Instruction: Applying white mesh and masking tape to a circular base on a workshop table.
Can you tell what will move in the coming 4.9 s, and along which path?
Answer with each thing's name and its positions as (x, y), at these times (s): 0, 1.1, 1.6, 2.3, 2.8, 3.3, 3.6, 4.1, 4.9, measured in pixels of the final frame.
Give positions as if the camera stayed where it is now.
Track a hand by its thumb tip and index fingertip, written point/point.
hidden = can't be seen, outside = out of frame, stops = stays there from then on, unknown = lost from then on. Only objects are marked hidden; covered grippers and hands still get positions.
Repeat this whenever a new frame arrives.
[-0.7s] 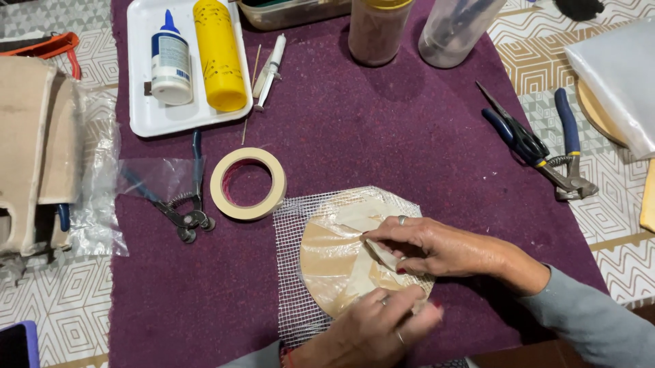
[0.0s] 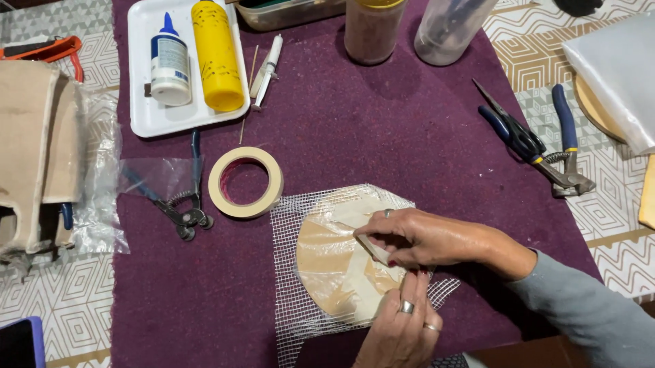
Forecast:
strip of masking tape: (378, 252) (348, 264) (345, 253) (358, 238) (383, 221) (384, 219) (394, 219) stops
left hand: (431, 313)/(422, 303) (453, 327)/(426, 275) (456, 328)/(427, 272) (456, 327)/(427, 288) (455, 331)/(432, 280) (451, 332)/(433, 283) stops
right hand: (395, 259)/(357, 238) (375, 276)/(331, 245) (368, 268)/(363, 254) (393, 261)/(373, 235) (403, 248)/(400, 224) (408, 243)/(397, 222) (407, 253)/(425, 214) (422, 236)/(427, 215) (439, 221)/(433, 208)

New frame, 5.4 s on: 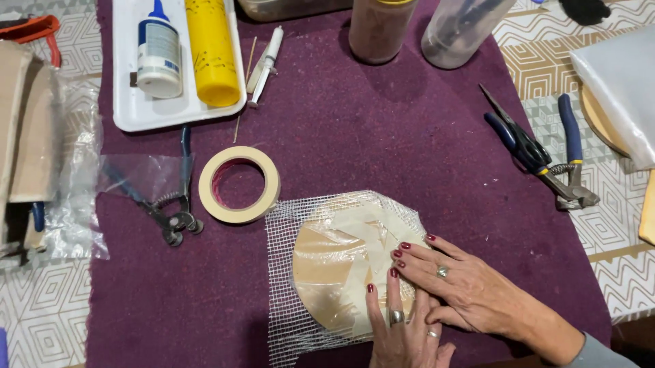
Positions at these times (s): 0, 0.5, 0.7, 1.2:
right hand: (427, 326)/(400, 264) (430, 329)/(400, 244) (452, 321)/(445, 222) (422, 314)/(425, 217)

